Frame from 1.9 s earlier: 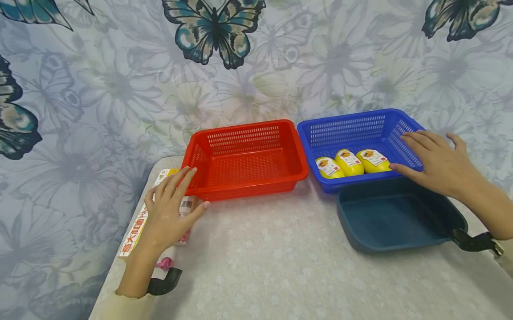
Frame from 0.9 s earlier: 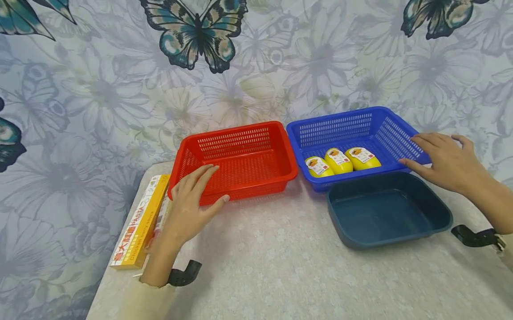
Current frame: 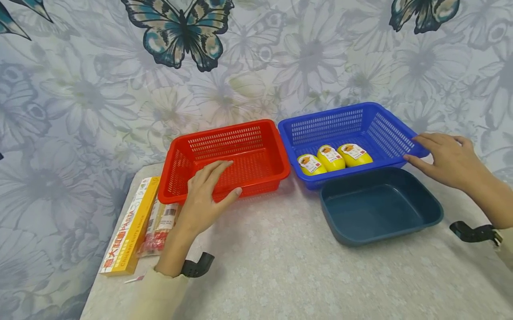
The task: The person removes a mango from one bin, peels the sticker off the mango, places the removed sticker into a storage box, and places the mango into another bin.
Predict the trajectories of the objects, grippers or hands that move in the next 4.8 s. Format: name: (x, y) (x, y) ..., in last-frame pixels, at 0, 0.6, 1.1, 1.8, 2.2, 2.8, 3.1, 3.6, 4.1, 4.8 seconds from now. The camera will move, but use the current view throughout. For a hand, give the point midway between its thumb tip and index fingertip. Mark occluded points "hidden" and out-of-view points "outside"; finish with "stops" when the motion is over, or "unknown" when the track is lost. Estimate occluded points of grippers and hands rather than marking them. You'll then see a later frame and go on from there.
left hand: (231, 176) (247, 171) (263, 161) (292, 142) (303, 137) (312, 133) (321, 130) (337, 132) (348, 141) (351, 148)
right hand: (403, 148) (410, 150) stops

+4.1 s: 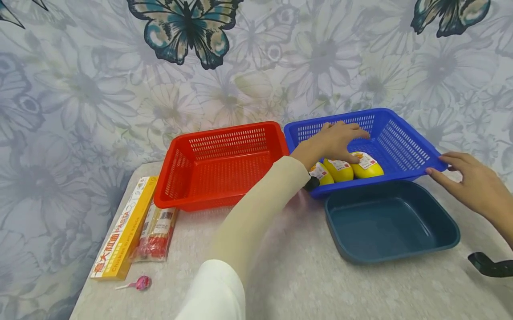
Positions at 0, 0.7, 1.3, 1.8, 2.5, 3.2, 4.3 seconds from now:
yellow mango: (366, 166) (366, 166) (366, 167) (368, 170) (371, 149) (350, 157) (328, 173)
white mango label sticker: (364, 161) (364, 161) (365, 161) (368, 163) (369, 142) (344, 148) (319, 167)
left hand: (358, 151) (360, 158) (361, 165) (363, 168) (364, 148) (341, 156) (315, 174)

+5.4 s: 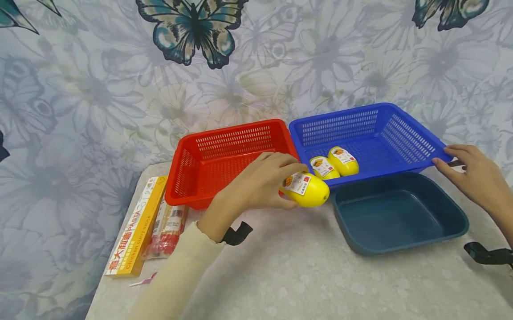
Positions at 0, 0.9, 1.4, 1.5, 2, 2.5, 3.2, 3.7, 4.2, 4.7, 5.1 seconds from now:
yellow mango: (305, 190) (298, 208) (295, 225) (293, 227) (280, 237) (273, 243) (275, 245) (273, 238) stops
white mango label sticker: (297, 183) (289, 202) (286, 219) (284, 221) (272, 231) (267, 237) (268, 239) (270, 231) stops
left hand: (296, 188) (288, 206) (285, 223) (283, 225) (270, 235) (265, 241) (264, 242) (254, 231) (262, 236) stops
right hand: (433, 157) (435, 155) (433, 155) (434, 155) (434, 155) (435, 154) (435, 155) (436, 155) (441, 143) (366, 167) (322, 194)

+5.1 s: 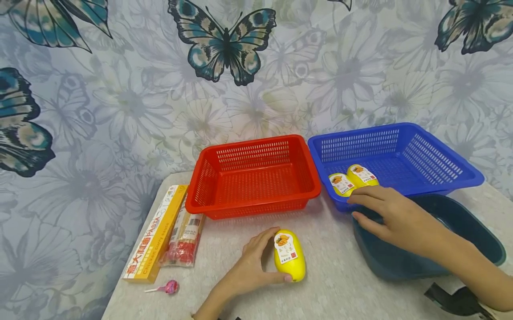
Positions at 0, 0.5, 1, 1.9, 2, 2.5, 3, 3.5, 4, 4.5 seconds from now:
white mango label sticker: (285, 248) (285, 248) (285, 247) (284, 247) (284, 247) (283, 246) (282, 247) (281, 243) (283, 237) (289, 220)
right hand: (344, 210) (318, 228) (303, 242) (290, 252) (289, 252) (289, 257) (285, 255) (283, 251) (286, 235) (291, 217)

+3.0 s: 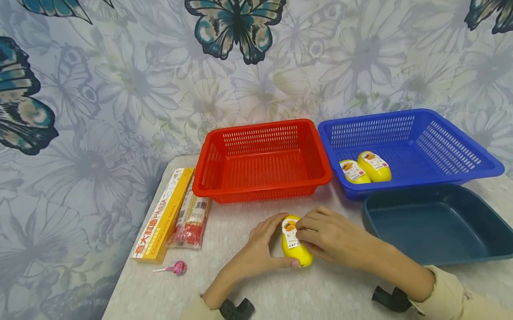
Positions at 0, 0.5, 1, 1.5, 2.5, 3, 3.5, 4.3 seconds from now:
white mango label sticker: (291, 233) (290, 229) (293, 222) (299, 206) (370, 196) (397, 200) (411, 204) (405, 236)
right hand: (294, 241) (292, 236) (295, 220) (302, 203) (377, 194) (403, 196) (414, 199) (411, 202)

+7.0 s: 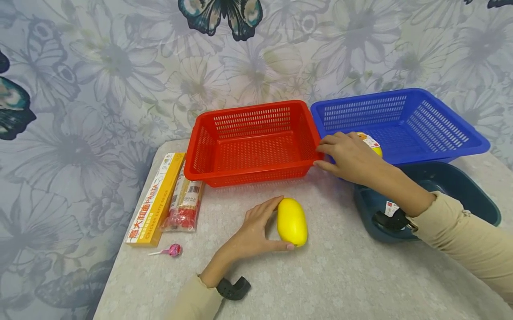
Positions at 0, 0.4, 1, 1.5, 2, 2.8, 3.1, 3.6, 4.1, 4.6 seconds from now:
yellow mango: (292, 222) (292, 223) (287, 211) (279, 180) (275, 151) (282, 110) (283, 104) (284, 104) (288, 111) (286, 130)
left hand: (281, 220) (281, 221) (277, 210) (268, 179) (265, 150) (271, 106) (273, 101) (275, 99) (282, 109) (281, 127)

